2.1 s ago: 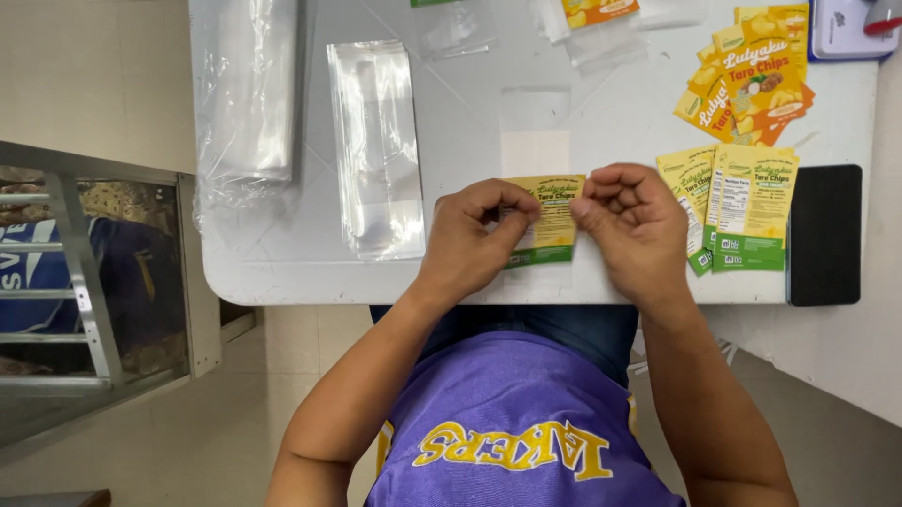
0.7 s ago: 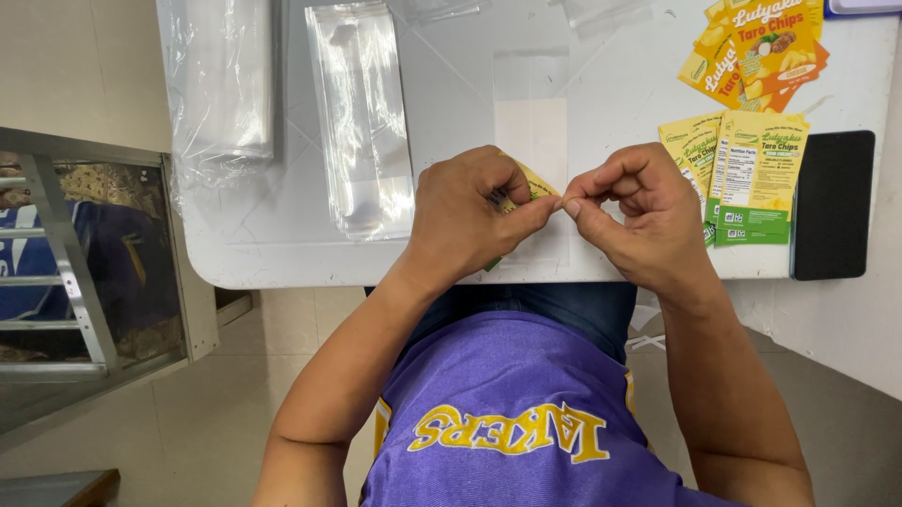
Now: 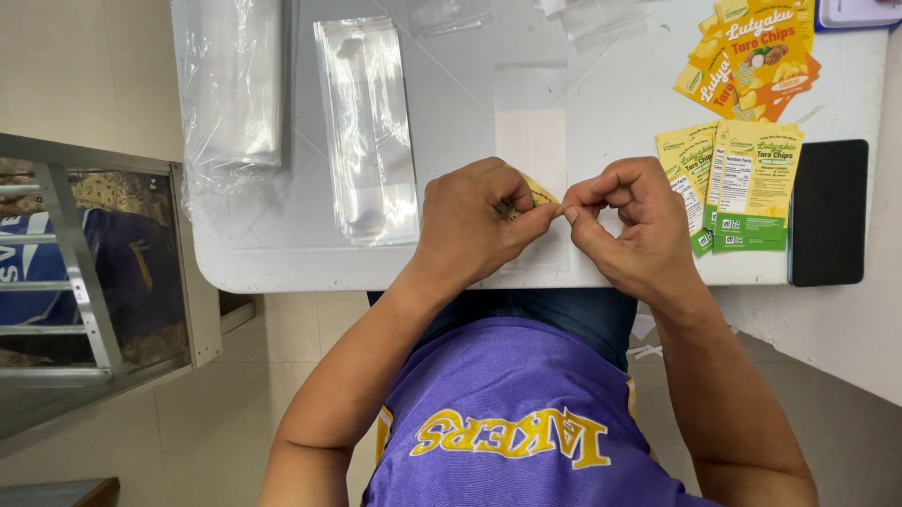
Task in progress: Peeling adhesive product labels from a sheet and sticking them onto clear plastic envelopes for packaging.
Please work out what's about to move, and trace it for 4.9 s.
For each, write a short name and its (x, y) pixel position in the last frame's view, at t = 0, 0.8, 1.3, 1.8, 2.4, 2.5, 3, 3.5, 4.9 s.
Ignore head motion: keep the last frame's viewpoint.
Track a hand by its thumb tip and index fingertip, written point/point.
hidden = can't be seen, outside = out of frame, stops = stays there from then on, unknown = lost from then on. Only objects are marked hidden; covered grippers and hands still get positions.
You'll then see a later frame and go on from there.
yellow and green nutrition label: (527, 201) (546, 149) (550, 143) (544, 194) (552, 192) (558, 175) (535, 163) stops
left hand: (553, 207)/(524, 216) (571, 199)/(577, 192) (571, 191)/(570, 196) (526, 164)/(529, 170) (553, 177)/(540, 172) (545, 158)/(540, 151) (517, 150)/(483, 143) (521, 168)/(512, 141) (523, 169)/(517, 135)
right hand: (571, 210)/(594, 190) (592, 190)/(642, 168) (586, 185)/(613, 186) (573, 204)/(546, 184) (567, 193)/(552, 190) (566, 180)/(554, 184) (545, 180)/(566, 182) (554, 178)/(575, 178) (555, 180)/(575, 182)

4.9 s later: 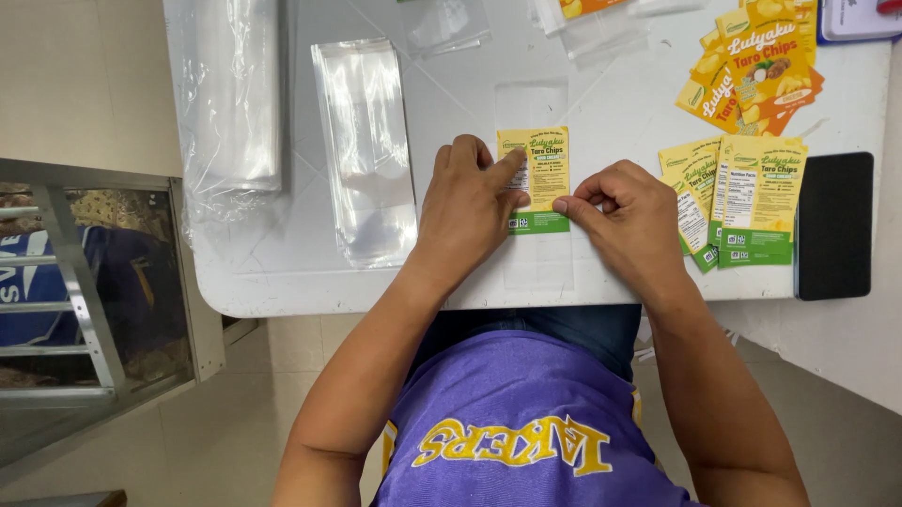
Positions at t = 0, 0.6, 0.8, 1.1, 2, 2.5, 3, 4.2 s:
yellow and green nutrition label: (536, 180) (534, 180) (535, 181) (535, 181) (535, 183) (535, 187) (555, 186) (525, 185)
clear plastic envelope: (534, 186) (534, 186) (534, 186) (534, 186) (534, 186) (534, 192) (557, 193) (528, 190)
left hand: (524, 189)/(517, 154) (525, 190)/(517, 153) (525, 190)/(517, 153) (525, 189)/(517, 153) (521, 193)/(518, 151) (488, 178)/(486, 121) (520, 194)/(500, 109) (492, 352)/(517, 317)
right hand: (557, 200)/(576, 201) (558, 198)/(577, 200) (558, 199)/(577, 201) (558, 200)/(577, 201) (556, 128)/(586, 131) (551, 137)/(545, 133) (551, 137)/(544, 130) (487, 206)/(547, 127)

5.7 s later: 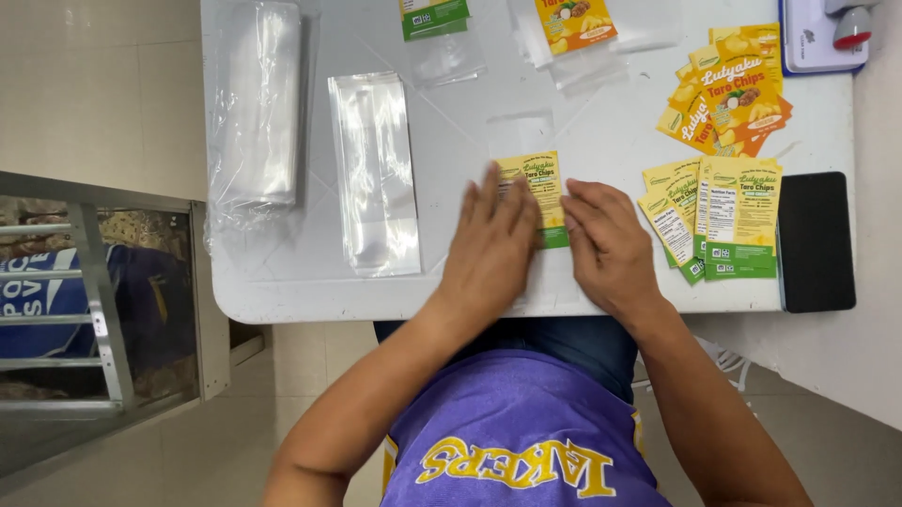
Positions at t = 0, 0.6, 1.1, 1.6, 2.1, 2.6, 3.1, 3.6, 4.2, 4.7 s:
yellow and green nutrition label: (534, 199) outside (430, 25) (430, 25) (430, 25) (430, 25) (430, 25) (430, 25) hidden hidden
clear plastic envelope: (530, 206) outside (446, 70) stops
yellow and green nutrition label: (741, 217) (741, 217) (741, 217) (741, 217) (726, 220) (737, 208) (748, 193) (581, 245) (541, 275) (541, 266)
clear plastic envelope: (375, 173) (375, 173) (375, 173) (381, 193) (468, 195) (526, 210) (517, 210) (519, 192) stops
yellow and green nutrition label: hidden hidden hidden hidden (691, 220) (700, 213) (697, 194) (720, 186) stops
left hand: (550, 250)/(536, 203) (354, 45)/(362, 35) (443, 119)/(438, 87) (400, 311)/(395, 273) (456, 303)/(476, 278) (552, 318)/(535, 286) (550, 316)/(529, 283) (556, 235)/(551, 237) (573, 251)/(553, 246) (578, 251)/(554, 246)
right hand: (567, 216)/(561, 199) (607, 202)/(601, 186) (602, 202)/(598, 188) (726, 221)/(754, 195) (706, 225)/(763, 158) (697, 221)/(736, 145) (783, 176)/(805, 171) (618, 227)/(635, 216) (593, 257)/(611, 232) (590, 255)/(622, 238)

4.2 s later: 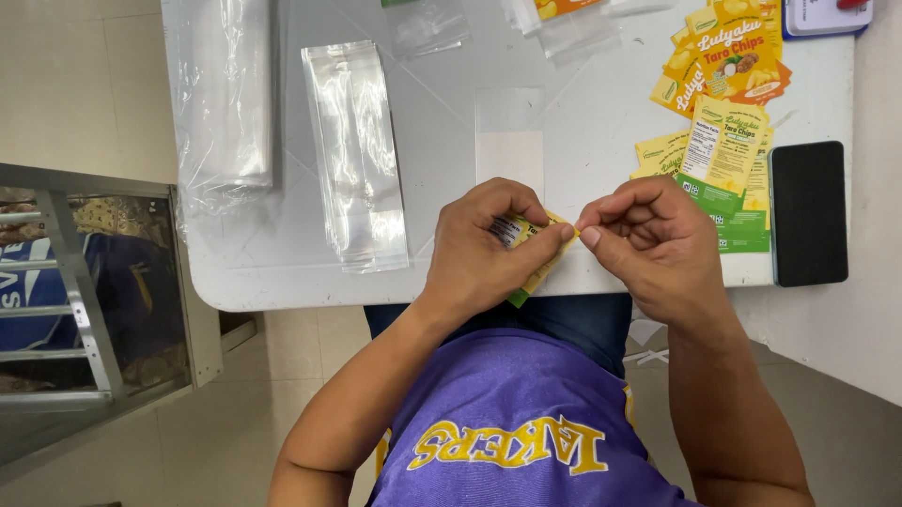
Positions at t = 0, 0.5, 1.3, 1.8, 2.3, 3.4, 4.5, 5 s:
yellow and green nutrition label: (533, 253) (532, 244) (529, 231) (528, 229) (527, 228) (526, 226) (541, 175) (537, 176)
right hand: (587, 233)/(605, 206) (584, 230)/(617, 213) (578, 220)/(612, 207) (584, 222)/(630, 199) (584, 229)/(636, 199) (578, 227)/(625, 198) (573, 217)/(626, 211) (573, 216)/(618, 220)

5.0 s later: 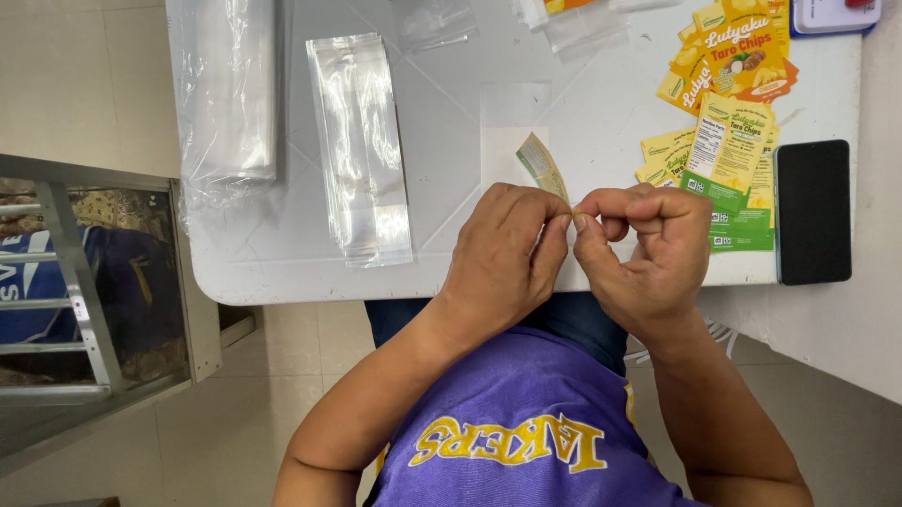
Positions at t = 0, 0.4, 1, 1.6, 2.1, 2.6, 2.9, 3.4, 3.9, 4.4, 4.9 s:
yellow and green nutrition label: (544, 170) (544, 168) (536, 169) (543, 170) (530, 223) (543, 241) (531, 203) (516, 174) stops
left hand: (560, 214)/(563, 218) (564, 211)/(564, 216) (561, 213)/(560, 223) (568, 220)/(566, 228) (519, 204)/(526, 209) (541, 228)/(523, 206) (512, 184)/(510, 177) (507, 187)/(496, 161) (512, 184)/(498, 162) (511, 184)/(503, 150) (510, 185)/(502, 151)
right hand: (579, 211)/(625, 215) (584, 210)/(621, 220) (583, 217)/(631, 214) (584, 220)/(639, 202) (542, 266)/(521, 222) (553, 233)/(541, 245) (539, 212)/(553, 221) (533, 185)/(556, 187) (539, 182)/(556, 186) stops

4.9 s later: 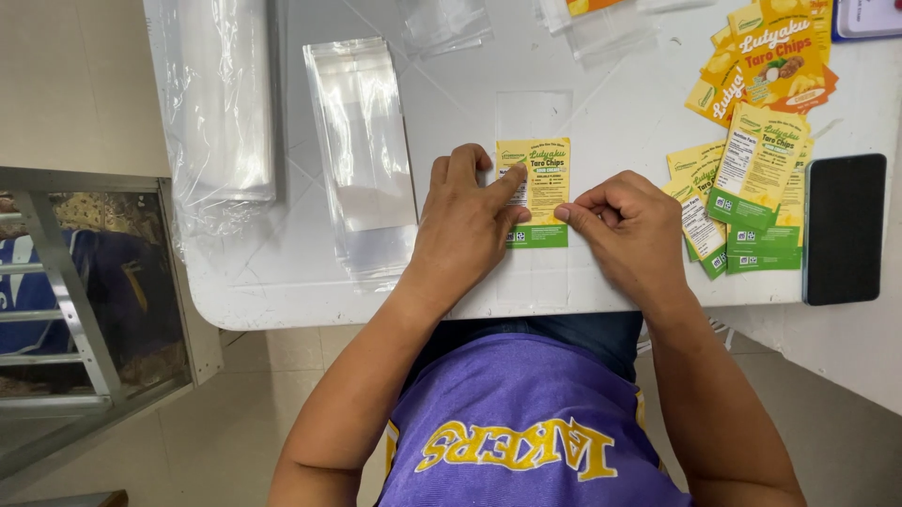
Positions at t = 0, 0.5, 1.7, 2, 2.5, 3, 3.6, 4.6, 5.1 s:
yellow and green nutrition label: (533, 193) (534, 193) (530, 196) (539, 189) (546, 182) (543, 175) (516, 191) (545, 203) (546, 209)
clear plastic envelope: (533, 197) (533, 197) (532, 210) (539, 208) (538, 210) (535, 211) (513, 205) (548, 224) (551, 227)
white backing paper: hidden hidden hidden hidden (526, 217) (527, 211) (417, 340) (635, 336) hidden
left hand: (528, 207)/(519, 168) (529, 207)/(519, 168) (482, 197)/(490, 131) (503, 184)/(484, 108) (504, 177)/(465, 93) (505, 163)/(468, 96) (381, 334)/(372, 264) (592, 332)/(610, 323) (567, 347)/(581, 255)
right hand: (562, 205)/(577, 207) (562, 207)/(579, 207) (550, 166)/(540, 154) (550, 164)/(541, 153) (546, 164)/(540, 153) (543, 166)/(539, 153) (497, 222)/(540, 155) (558, 218)/(545, 198) (603, 199)/(593, 185)

